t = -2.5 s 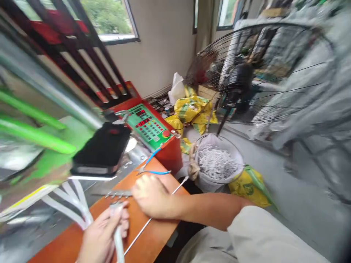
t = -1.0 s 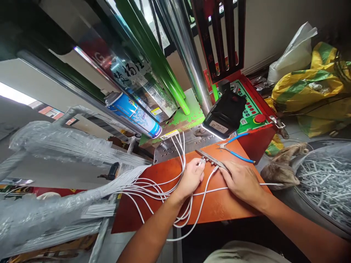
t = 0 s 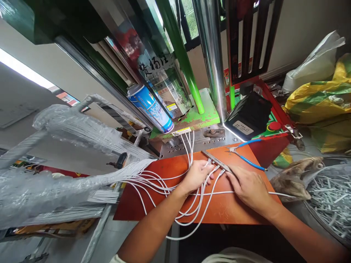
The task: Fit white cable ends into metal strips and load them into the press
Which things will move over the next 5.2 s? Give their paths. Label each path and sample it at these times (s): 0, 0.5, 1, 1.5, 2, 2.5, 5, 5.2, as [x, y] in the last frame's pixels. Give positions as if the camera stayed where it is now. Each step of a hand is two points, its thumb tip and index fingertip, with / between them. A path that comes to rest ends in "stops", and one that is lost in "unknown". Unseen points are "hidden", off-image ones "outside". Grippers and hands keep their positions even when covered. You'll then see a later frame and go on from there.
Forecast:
metal strip with pegs: [216, 161] [217, 161] [216, 164] [215, 162] [214, 164] [214, 167] [207, 172] [207, 172]
metal strip with pegs: hidden hidden hidden hidden hidden hidden [206, 146] [217, 150]
bunch of white cables: [201, 199] [203, 199] [202, 200] [201, 199] [201, 200] [201, 203] [193, 222] [193, 222]
bunch of white cables: [189, 155] [189, 155] [189, 155] [189, 155] [189, 155] [189, 155] [188, 185] [187, 195]
left hand: [216, 165]/[213, 173] [217, 167]/[211, 174] [218, 167]/[214, 175] [205, 164]/[204, 172] [208, 163]/[203, 172] [206, 163]/[205, 169] [190, 165]/[200, 169] [188, 181]/[204, 186]
right hand: [229, 173]/[227, 172] [228, 173]/[226, 172] [228, 176]/[225, 175] [229, 172]/[226, 173] [226, 177]/[223, 177] [225, 176]/[223, 176] [208, 145]/[211, 147] [217, 153]/[222, 157]

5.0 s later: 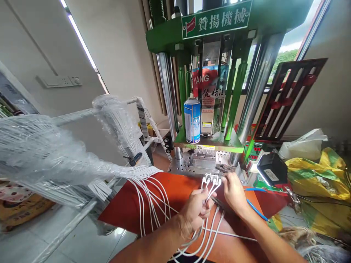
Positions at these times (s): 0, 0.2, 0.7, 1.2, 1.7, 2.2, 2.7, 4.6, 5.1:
metal strip with pegs: [218, 202] [218, 202] [218, 202] [218, 202] [217, 193] hidden hidden hidden hidden
metal strip with pegs: [214, 177] [223, 185] [221, 189] stops
bunch of white cables: [207, 240] [207, 240] [207, 240] [207, 240] [209, 218] [193, 180] [196, 179] [194, 192] [194, 192]
bunch of white cables: [203, 206] [208, 213] [215, 222] [160, 182] [145, 174] stops
left hand: [212, 188]/[216, 195] [217, 200]/[222, 211] [233, 226]/[230, 239] [178, 174]/[178, 169] [222, 250]/[219, 231] [210, 164]/[208, 170] [206, 160]/[208, 156] [150, 228]/[159, 206] unknown
right hand: [223, 177]/[224, 180] [229, 188]/[231, 193] [242, 198]/[236, 196] outside [232, 205]/[227, 203] unknown

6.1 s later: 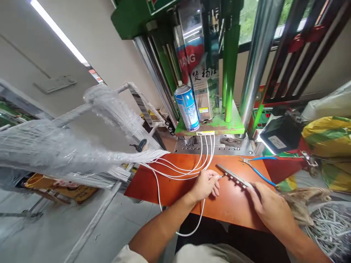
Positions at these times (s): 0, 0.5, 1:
left hand: [223, 175]/[220, 180] [235, 180]/[228, 190] [234, 181]/[228, 192]
right hand: [247, 189]/[249, 191] [251, 194]/[247, 192] [248, 199]/[243, 194]

